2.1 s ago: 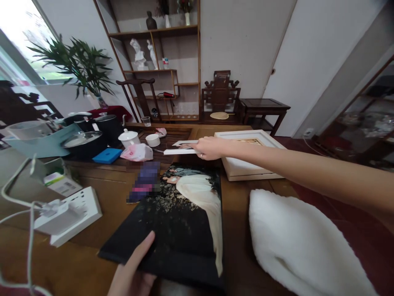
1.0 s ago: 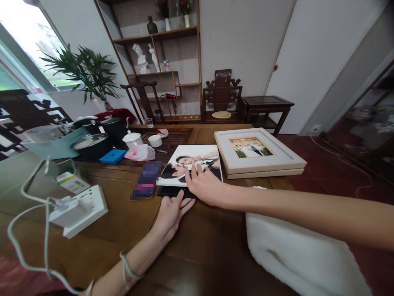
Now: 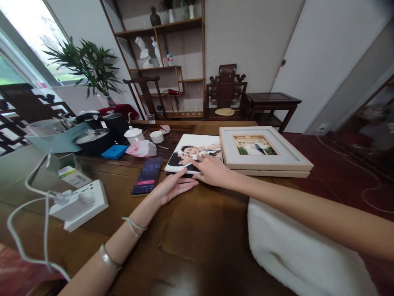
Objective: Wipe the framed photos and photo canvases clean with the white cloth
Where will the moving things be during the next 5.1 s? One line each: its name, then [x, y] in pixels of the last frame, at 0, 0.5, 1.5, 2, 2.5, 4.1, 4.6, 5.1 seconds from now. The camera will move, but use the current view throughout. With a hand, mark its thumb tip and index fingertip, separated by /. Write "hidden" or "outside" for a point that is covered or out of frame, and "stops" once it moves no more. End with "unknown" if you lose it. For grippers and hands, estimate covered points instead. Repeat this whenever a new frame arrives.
black photo canvas of a bride: [182, 175] [202, 173] [202, 170] [192, 169] stops
wooden framed wedding photo: [256, 146] [256, 146] [261, 147] [263, 145] [266, 144] [185, 205] [206, 234] [241, 283]
fluffy white cloth: [305, 248] [305, 248] [305, 248] [305, 248] [305, 248] [312, 259] [303, 248] [301, 238]
left hand: [187, 170]/[193, 175] [189, 165]/[193, 171] [189, 163]/[193, 166] [189, 163]/[189, 171] [188, 161]/[190, 172] [127, 229]/[142, 216] unknown
right hand: [196, 175]/[190, 160] [274, 152]/[281, 140] [292, 157]/[289, 150] unknown

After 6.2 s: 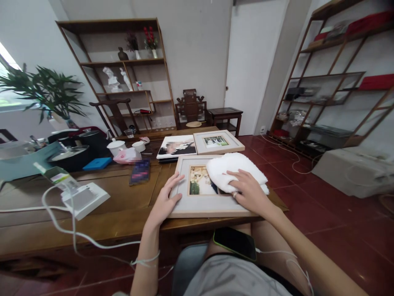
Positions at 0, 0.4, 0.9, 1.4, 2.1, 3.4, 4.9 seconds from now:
fluffy white cloth: [235, 172] [229, 152] [223, 158] [224, 159] [223, 157] [230, 170] [228, 190]
right hand: [236, 192]/[226, 188] [238, 165]/[228, 163] [221, 173]/[212, 169] [221, 173]/[212, 168] [223, 171]/[215, 167] [228, 186]/[218, 185] [226, 214]/[209, 208]

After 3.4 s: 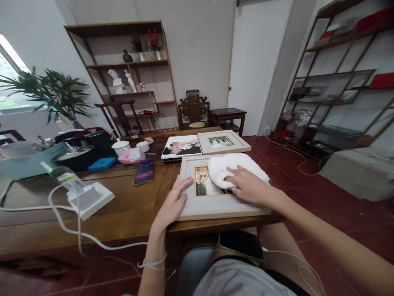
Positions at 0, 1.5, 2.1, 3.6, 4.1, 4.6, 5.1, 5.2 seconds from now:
fluffy white cloth: [236, 170] [234, 192] [228, 155] [225, 175] [227, 180] [217, 159] [221, 185] [221, 185]
right hand: [236, 187]/[225, 186] [235, 216]/[217, 209] [226, 168]/[216, 165] [229, 190]/[216, 192] [225, 201]/[209, 194] [217, 176]/[205, 172] [231, 210]/[213, 211] [230, 207]/[213, 207]

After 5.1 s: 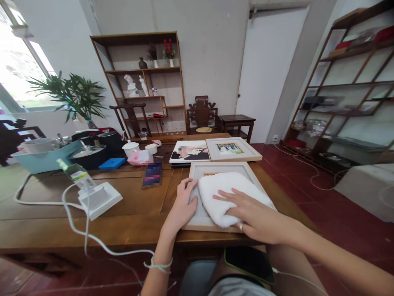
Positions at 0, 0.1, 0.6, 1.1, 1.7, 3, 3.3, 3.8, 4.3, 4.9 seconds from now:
fluffy white cloth: [232, 196] [232, 196] [227, 157] [231, 186] [233, 188] [249, 184] [244, 167] [249, 212] [240, 163] [248, 216]
right hand: [243, 224]/[223, 224] [242, 220]/[223, 219] [230, 171]/[216, 167] [239, 207]/[223, 208] [245, 206]/[225, 207] [253, 202]/[232, 196] [243, 182]/[229, 179] [265, 245]/[239, 243] [242, 179]/[227, 175] [259, 249]/[233, 243]

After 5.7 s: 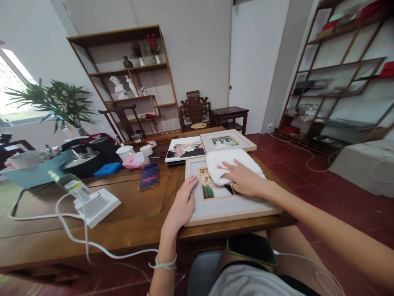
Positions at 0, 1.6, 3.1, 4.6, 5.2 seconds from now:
fluffy white cloth: [233, 166] [240, 192] [233, 190] [229, 165] [232, 182]
right hand: [234, 183]/[221, 181] [243, 213]/[227, 216] [237, 215]/[219, 211] [233, 183]/[218, 180] [236, 204]/[219, 204]

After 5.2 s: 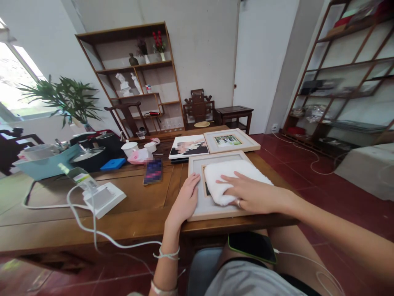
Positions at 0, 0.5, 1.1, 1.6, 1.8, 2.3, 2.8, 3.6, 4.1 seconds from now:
fluffy white cloth: [235, 180] [235, 177] [227, 175] [250, 185] [265, 179] [209, 147] [224, 157] [241, 155] [251, 176]
right hand: [238, 202]/[222, 201] [240, 198]/[223, 195] [224, 191]/[214, 191] [257, 209]/[241, 208] [274, 203]/[257, 204] [221, 159]/[206, 158] [234, 168]/[225, 172] [249, 167]/[237, 166] [250, 193]/[244, 194]

